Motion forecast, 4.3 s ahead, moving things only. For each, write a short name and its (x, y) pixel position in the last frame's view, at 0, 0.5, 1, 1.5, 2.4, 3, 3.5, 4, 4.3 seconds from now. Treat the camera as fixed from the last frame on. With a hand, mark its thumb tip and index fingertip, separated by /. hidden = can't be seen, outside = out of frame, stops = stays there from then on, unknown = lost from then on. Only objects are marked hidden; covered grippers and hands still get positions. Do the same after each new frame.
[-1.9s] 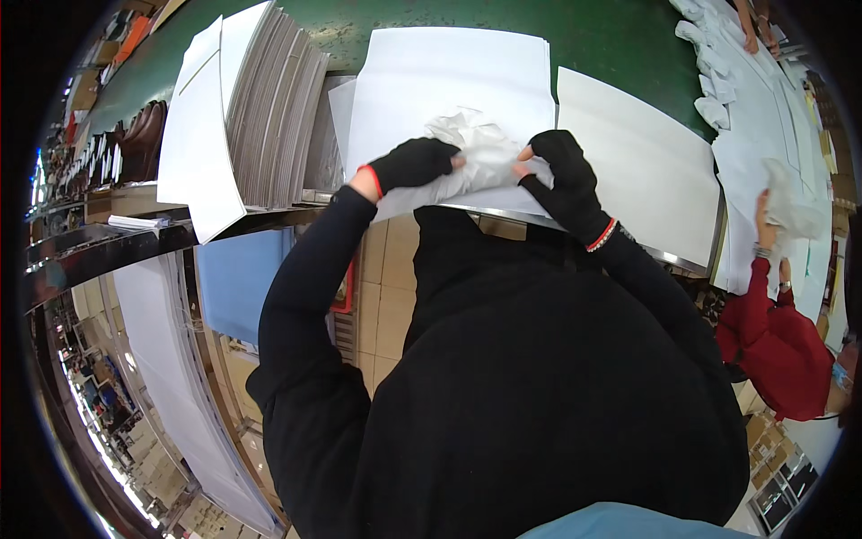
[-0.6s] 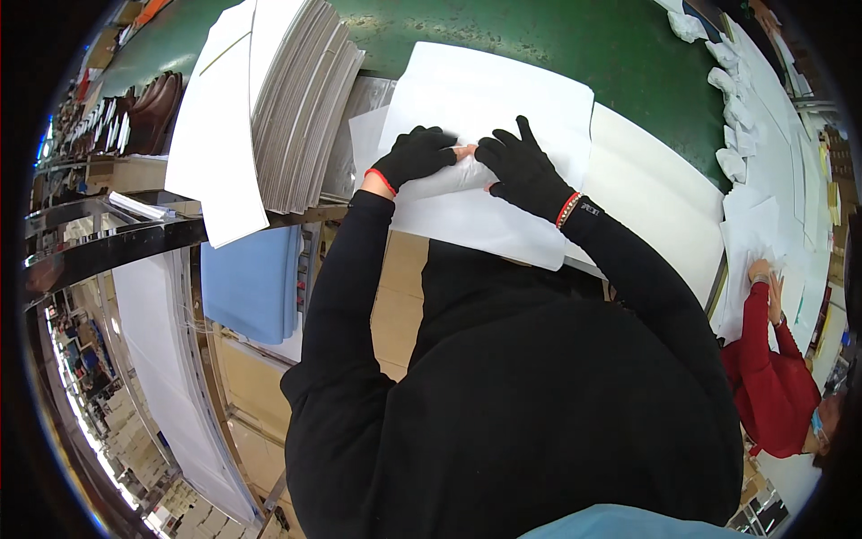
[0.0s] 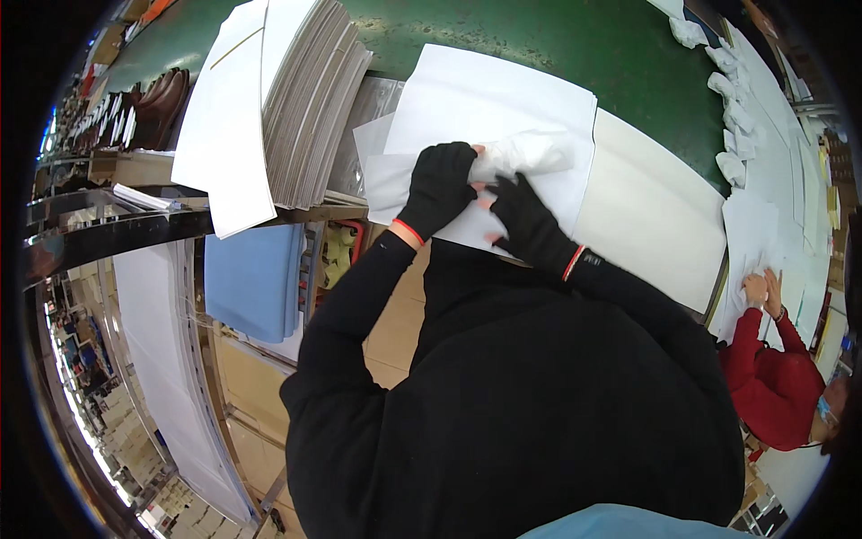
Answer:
white tissue paper wad: (496, 159) (461, 139) (549, 135) (542, 186) (566, 263) (587, 196) (592, 231) (604, 221) (614, 217)
left hand: (479, 183)/(479, 148) (438, 139)/(430, 141) (477, 183)/(465, 149) (569, 183)/(536, 116) (543, 228)/(550, 194) (578, 210)/(562, 163) (573, 180)/(576, 192) (623, 208)/(629, 176) (610, 212)/(606, 193)
right hand: (491, 242)/(483, 198) (509, 204)/(516, 169) (538, 148)/(530, 136) (565, 244)/(568, 191) (603, 317)/(589, 284) (606, 229)/(601, 192) (582, 251)/(589, 237) (624, 166)/(612, 126) (578, 240)/(593, 189)

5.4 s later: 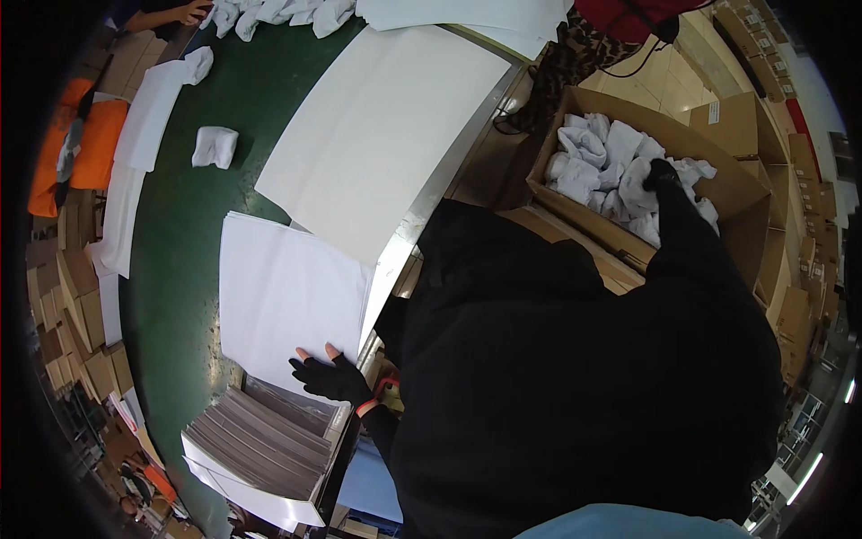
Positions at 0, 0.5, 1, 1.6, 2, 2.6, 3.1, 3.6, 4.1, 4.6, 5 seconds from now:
cream tissue paper sheet: (377, 135) (377, 135) (377, 135) (377, 135) (377, 135) (357, 144) (347, 124) (215, 142) (225, 276) (274, 324) (283, 350)
stack of cream paper: (377, 137) (377, 137) (377, 137) (377, 137) (377, 137) (377, 137) (377, 137) (377, 137) (377, 137) (366, 130) (344, 125)
left hand: (327, 346)/(298, 352) (327, 347)/(298, 354) (320, 353)/(294, 359) (320, 351)/(295, 355) (322, 331)/(291, 338) (307, 304)/(283, 303) (275, 360)/(258, 358) (302, 321)/(285, 295) (231, 347)/(209, 348) (278, 389)/(262, 386) (295, 400)/(274, 403)
right hand: (642, 183)/(650, 180) (585, 157)/(587, 134) (644, 207)/(652, 184) (663, 163)/(665, 158) (439, 163)/(416, 139) (414, 154)/(400, 146) (377, 108)/(376, 97) (262, 78)/(251, 73) (335, 229)/(302, 221) (410, 157)/(410, 149) (378, 103)/(378, 96)

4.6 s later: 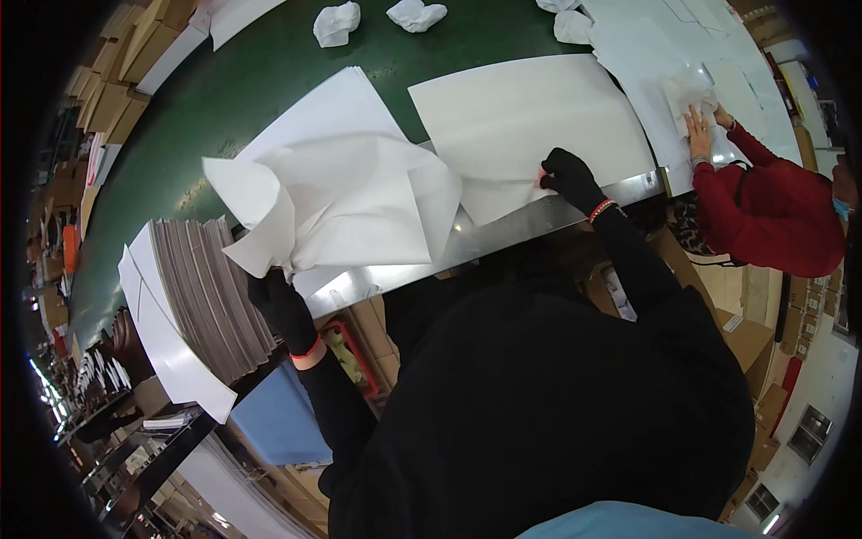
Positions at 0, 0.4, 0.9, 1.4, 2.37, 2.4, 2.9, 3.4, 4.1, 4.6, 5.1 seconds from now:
cream tissue paper sheet: (337, 205) (317, 233) (315, 231) (327, 276) (306, 171) (315, 173) (337, 203) (367, 258) (354, 231) (361, 219) (345, 204)
stack of cream paper: (528, 132) (518, 113) (517, 180) (518, 167) stops
left hand: (281, 263)/(268, 248) (281, 285)/(261, 272) (290, 280)/(266, 271) (335, 292)/(304, 272) (322, 217)/(303, 192) (333, 215)/(319, 188) (356, 227)/(360, 215) (375, 246)/(368, 232) (346, 233)/(333, 224) (342, 238)/(339, 236) (325, 211)/(325, 213)
right hand: (542, 182)/(546, 176) (562, 126)/(562, 121) (575, 109)/(564, 98) (383, 299)/(339, 222) (411, 241)/(387, 220) (408, 247)/(384, 229) (397, 224)/(394, 214) (406, 275)/(384, 262) (361, 212)/(355, 186) (413, 284)/(382, 257) (398, 207)/(374, 156)

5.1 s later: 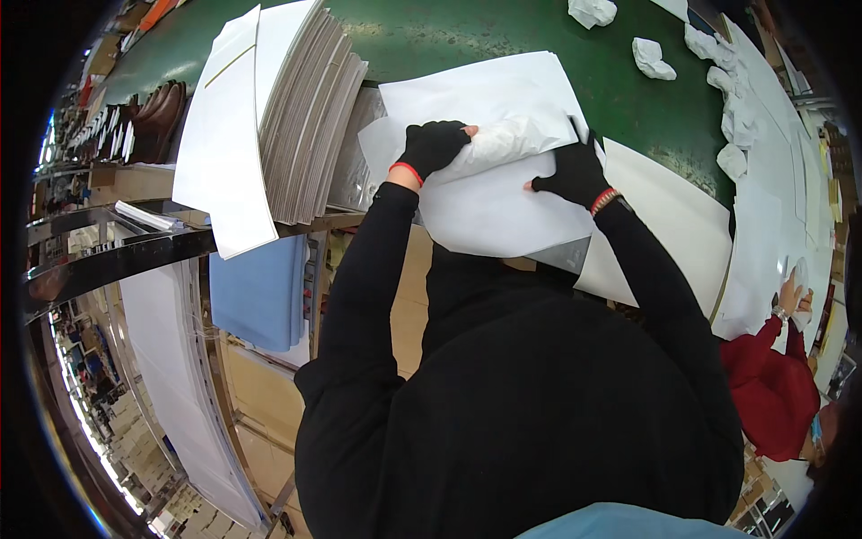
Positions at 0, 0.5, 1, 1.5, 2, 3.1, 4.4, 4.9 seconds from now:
cream tissue paper sheet: (492, 141) (492, 167) (504, 147) (583, 155) (560, 198) (572, 222) (570, 190) (580, 229)
left hand: (474, 133)/(464, 134) (492, 186)/(494, 147) (492, 142)/(484, 124) (490, 154)/(463, 99) (538, 170)/(502, 82) (585, 244)/(580, 203) (565, 216)/(544, 176) (562, 251)/(560, 212)
right hand: (536, 181)/(550, 127) (506, 176)/(489, 141) (506, 168)/(502, 155) (580, 191)/(572, 161) (598, 227)/(601, 183) (566, 253)/(587, 156) (637, 208)/(619, 167) (578, 265)/(586, 230)

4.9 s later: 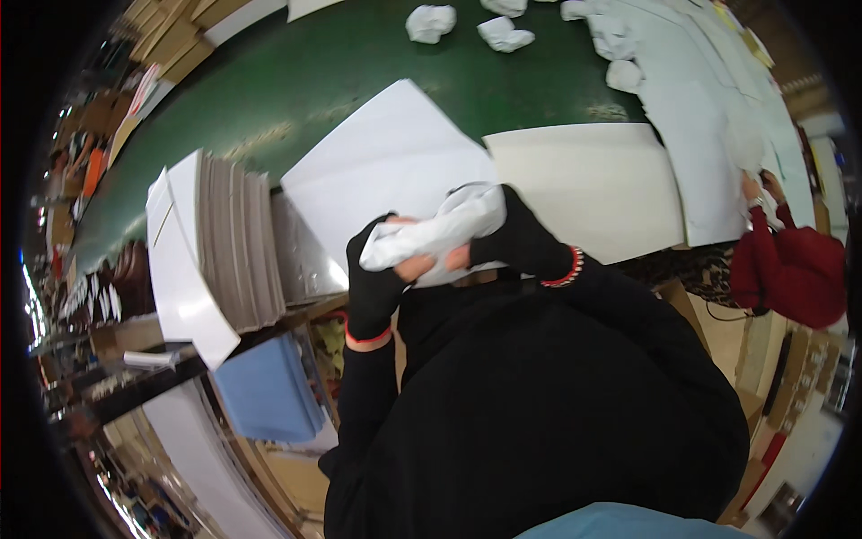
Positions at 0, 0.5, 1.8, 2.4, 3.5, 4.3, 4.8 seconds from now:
cream tissue paper sheet: (438, 232) (431, 248) (449, 250) (452, 277) (414, 233) (451, 241) (578, 259)
left hand: (429, 258)/(417, 227) (422, 236)/(395, 243) (383, 233)/(391, 248) (410, 231)/(428, 239) (349, 242)/(388, 204) (426, 245)/(435, 234) (401, 252)/(368, 221)
right hand: (447, 263)/(444, 230) (441, 293)/(425, 252) (449, 250)/(445, 229) (447, 219)/(425, 195) (421, 270)/(420, 189) (442, 288)/(437, 205) (574, 281)/(564, 242)

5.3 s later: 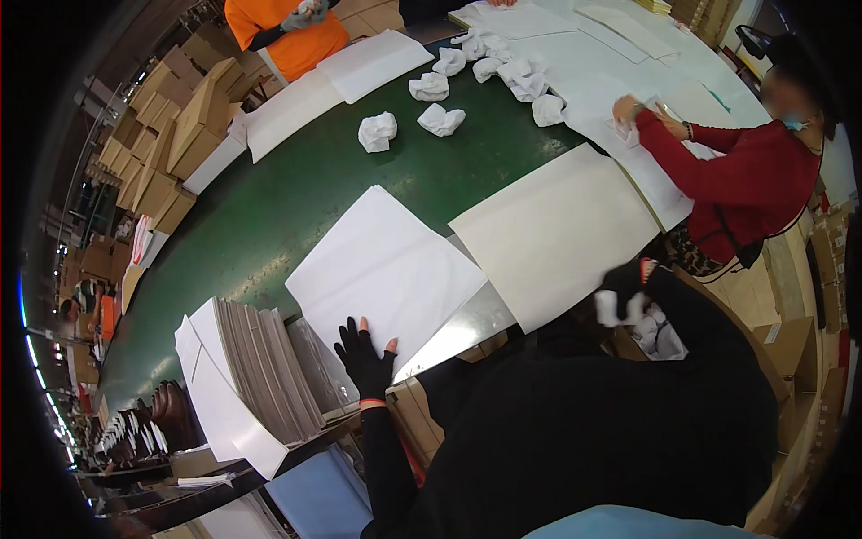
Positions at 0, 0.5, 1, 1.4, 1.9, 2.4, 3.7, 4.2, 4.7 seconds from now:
cream tissue paper sheet: (555, 233) (555, 233) (555, 233) (555, 233) (555, 224) (551, 229) (551, 222) (537, 174) (482, 196)
right hand: (621, 319)/(601, 304) (679, 362)/(689, 348) (588, 259)/(593, 251) (557, 269)/(566, 259) (559, 255)/(564, 249) (558, 271)/(562, 258) (562, 237)/(564, 237) (575, 176)/(581, 170) (514, 230)/(503, 211)

